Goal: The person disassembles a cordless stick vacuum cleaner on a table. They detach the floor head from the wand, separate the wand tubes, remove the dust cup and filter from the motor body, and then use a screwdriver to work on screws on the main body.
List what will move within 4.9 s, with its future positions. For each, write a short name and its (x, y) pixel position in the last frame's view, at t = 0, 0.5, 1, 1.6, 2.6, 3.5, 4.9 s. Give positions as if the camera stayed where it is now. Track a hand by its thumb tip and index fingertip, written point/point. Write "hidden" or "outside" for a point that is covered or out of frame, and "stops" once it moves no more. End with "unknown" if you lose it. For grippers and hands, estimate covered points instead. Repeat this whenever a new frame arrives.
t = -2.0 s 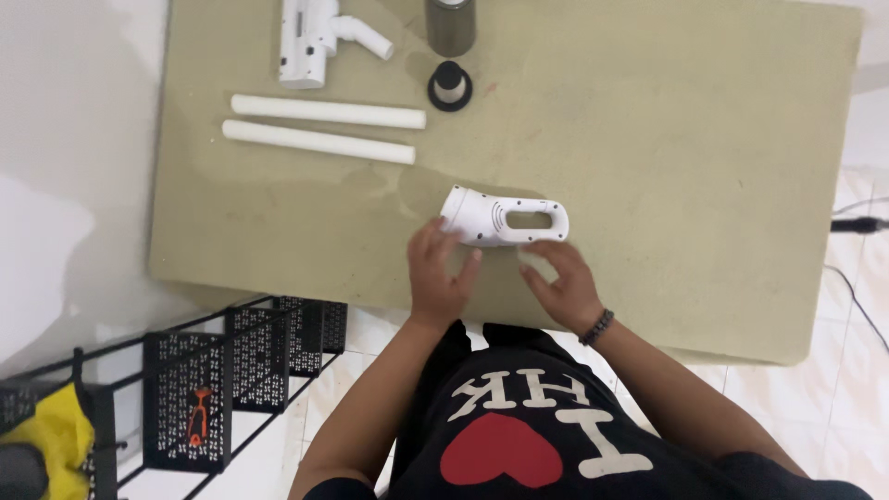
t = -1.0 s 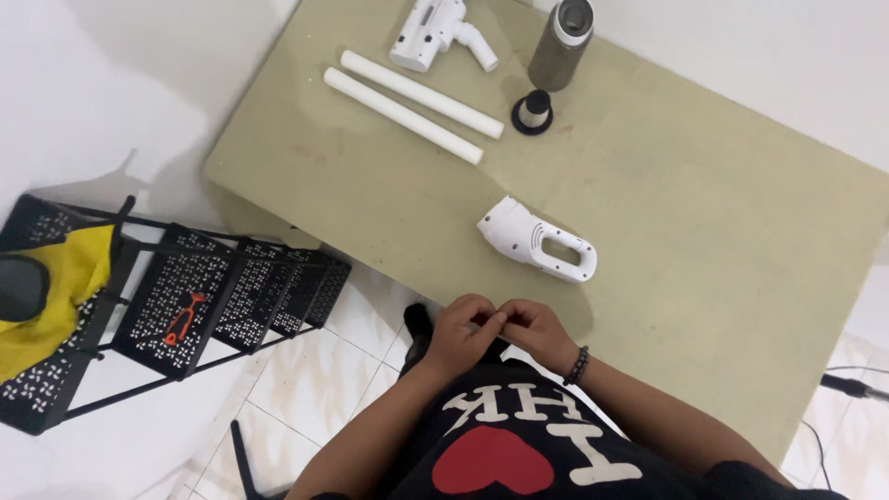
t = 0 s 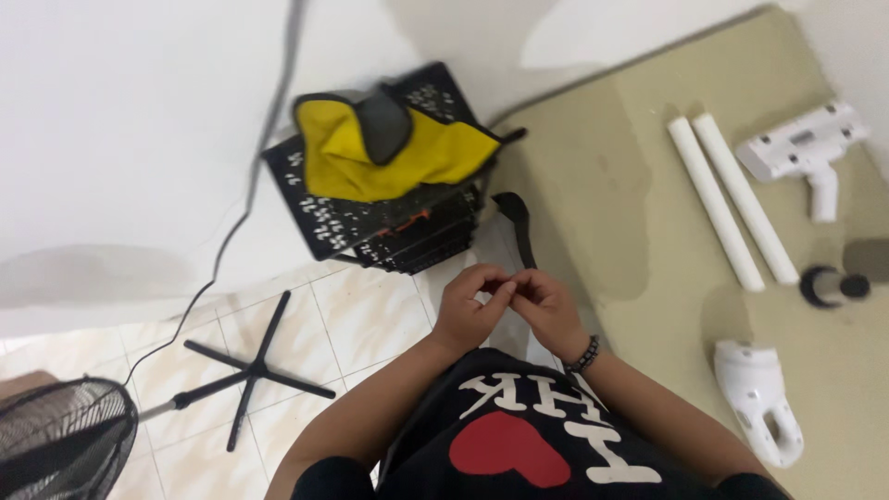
orange and black screwdriver: (407, 222) (407, 222) hidden hidden (447, 276) (580, 402) (654, 340)
left hand: (510, 286)/(506, 278) (464, 291)/(462, 286) (444, 272)/(439, 263) (414, 217)/(398, 190) (430, 298)/(431, 282) (562, 419)/(574, 404) (640, 351)/(648, 333)
right hand: (510, 294)/(506, 288) (464, 298)/(457, 292) (446, 270)/(438, 261) (430, 195)/(425, 195) (463, 262)/(458, 260) (600, 408)/(592, 397) (704, 399)/(779, 370)

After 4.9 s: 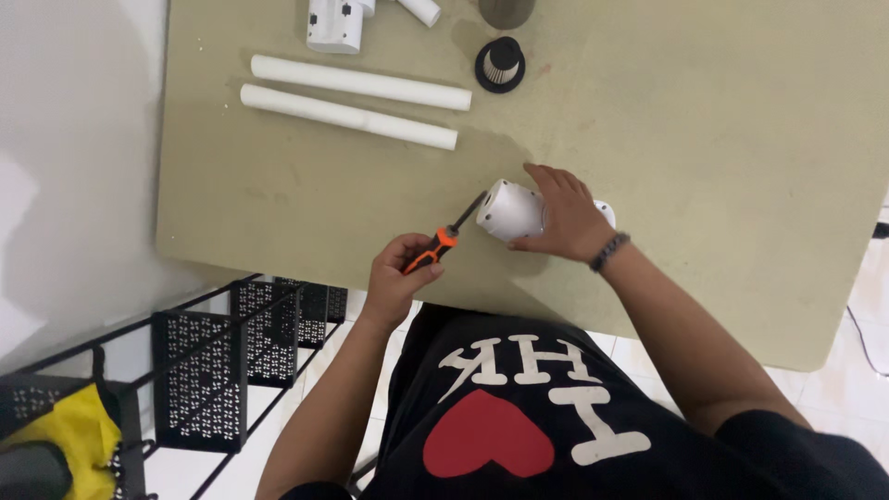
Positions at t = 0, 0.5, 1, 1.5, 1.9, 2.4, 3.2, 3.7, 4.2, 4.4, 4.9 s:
white vacuum motor body with loop handle: (531, 212) (513, 219) (509, 228) (517, 266) (518, 272) (544, 263) (590, 233) (595, 234) (610, 246) (614, 251) (617, 245)
orange and black screwdriver: (443, 239) (459, 214) (474, 184) (501, 209) (509, 217) (519, 216) (518, 272) (528, 269) (538, 268) (534, 274) (540, 269)
left hand: (438, 268)/(431, 244) (454, 237)/(456, 223) (466, 211)/(467, 191) (488, 243)/(486, 218) (494, 251)/(490, 225) (502, 249)/(498, 219) (500, 300)/(495, 273) (515, 301)/(503, 268) (530, 295)/(518, 274) (521, 295)/(519, 295) (527, 293)/(514, 277)
right hand: (510, 245)/(526, 162) (491, 245)/(532, 188) (522, 234)/(555, 192) (549, 262)/(557, 221) (555, 269)/(554, 229) (560, 277)/(585, 212) (550, 261)/(636, 204) (550, 259)/(642, 205) (563, 267)/(654, 225) (569, 268)/(660, 231) (572, 265)/(659, 224)

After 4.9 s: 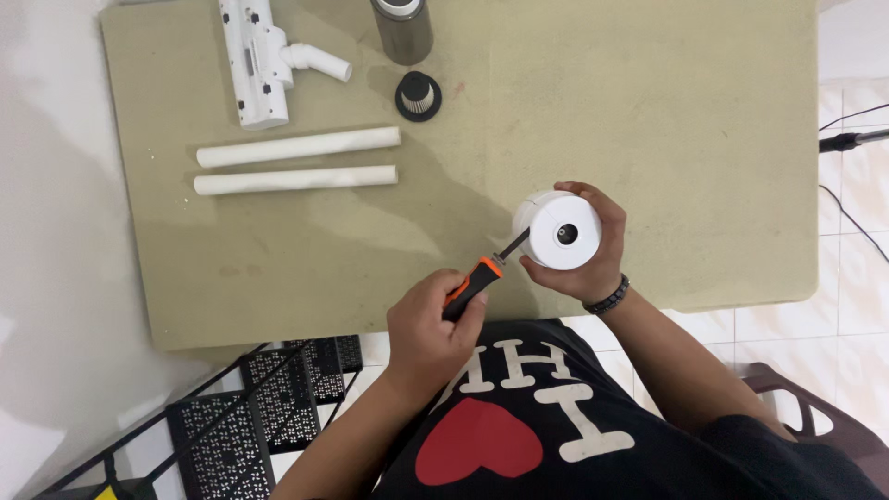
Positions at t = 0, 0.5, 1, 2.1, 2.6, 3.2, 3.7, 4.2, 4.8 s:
white vacuum motor body with loop handle: (554, 229) (555, 226) (520, 228) (501, 246) (482, 240) (444, 245) (441, 227) (438, 224) (440, 220)
orange and black screwdriver: (486, 271) (493, 276) (513, 276) (519, 277) (522, 272) (509, 261) (501, 270) stops
left hand: (480, 297)/(464, 284) (476, 293)/(472, 281) (520, 323)/(504, 290) (533, 317)/(501, 282) (534, 310)/(518, 280) (515, 300)/(517, 277) (506, 300)/(490, 272) (500, 306)/(480, 276) (502, 309)/(496, 273)
right hand: (525, 258)/(585, 198) (528, 258)/(583, 199) (522, 255)/(554, 193) (518, 265)/(529, 202) (504, 261)/(528, 207) (478, 263)/(484, 222) (457, 263)/(488, 216) (452, 263)/(487, 214) (459, 255)/(489, 213)

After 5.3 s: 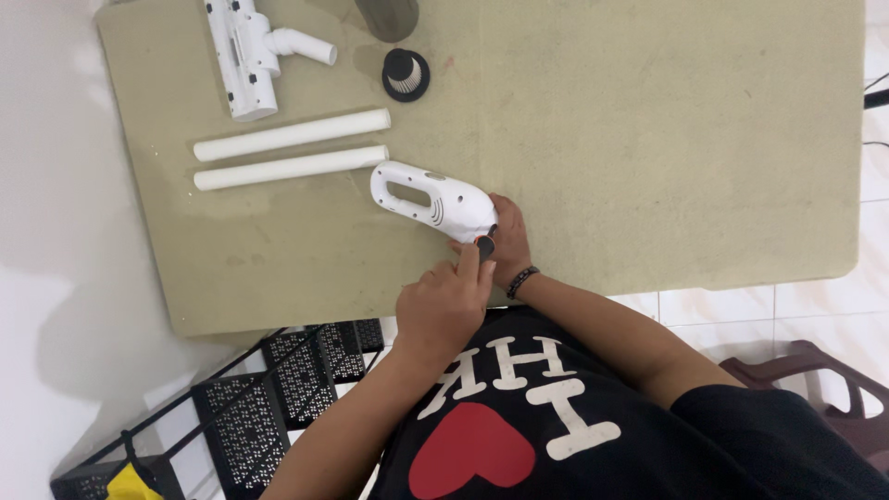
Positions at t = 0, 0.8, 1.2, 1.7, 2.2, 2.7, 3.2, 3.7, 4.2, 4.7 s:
left hand: (489, 268)/(465, 247) (502, 279)/(488, 270) (495, 279)/(473, 256) (494, 286)/(468, 273) (493, 292)/(492, 262) (498, 285)/(474, 246) (501, 274)/(490, 259) (500, 278)/(479, 251) (500, 279)/(461, 264) (486, 290)/(486, 259)
right hand: (451, 246)/(488, 196) (463, 231)/(496, 188) (454, 242)/(495, 193) (457, 243)/(498, 192) (455, 242)/(497, 190) (458, 238)/(500, 186) stops

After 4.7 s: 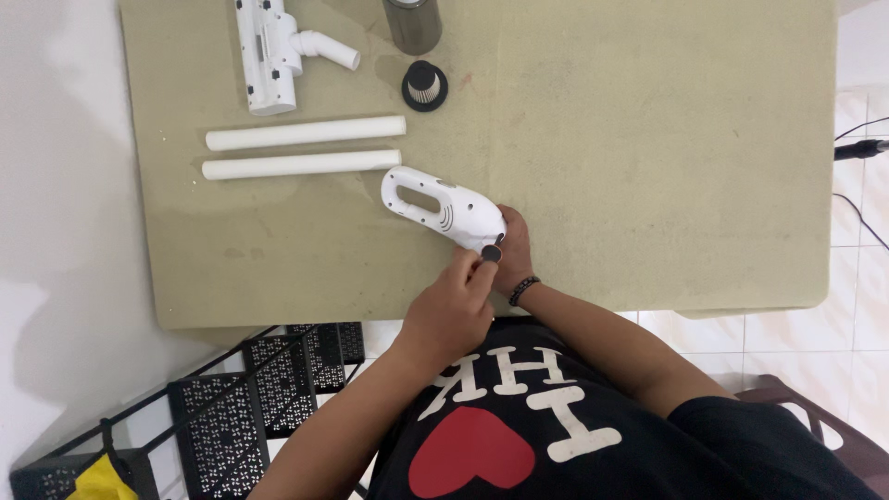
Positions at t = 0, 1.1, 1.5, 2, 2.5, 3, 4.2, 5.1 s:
left hand: (490, 298)/(492, 267) (492, 298)/(496, 264) (496, 299)/(483, 256) (499, 285)/(498, 264) (503, 279)/(483, 252) (498, 277)/(477, 245) (499, 277)/(471, 256) (485, 293)/(478, 255)

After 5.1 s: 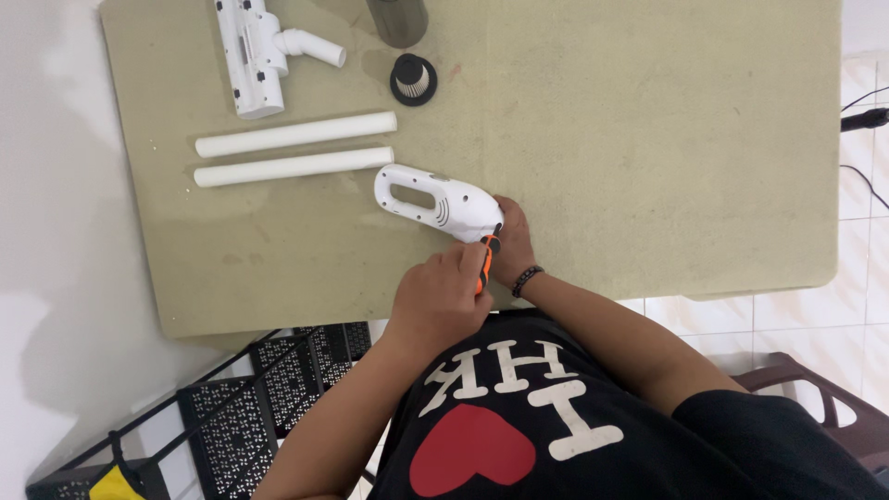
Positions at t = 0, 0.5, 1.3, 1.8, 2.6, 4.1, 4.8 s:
orange and black screwdriver: (489, 253) (488, 243) (488, 252) (491, 244) (487, 250) (483, 261) (472, 265)
left hand: (486, 288)/(477, 249) (499, 272)/(491, 258) (482, 288)/(477, 251) (503, 274)/(497, 255) (487, 280)/(469, 260) (485, 286)/(465, 248) (474, 292)/(453, 273)
right hand: (466, 233)/(494, 191) (467, 234)/(495, 189) (461, 239)/(494, 194) (468, 232)/(492, 190) (470, 234)/(495, 193) (452, 245)/(494, 194) (456, 247)/(493, 198)

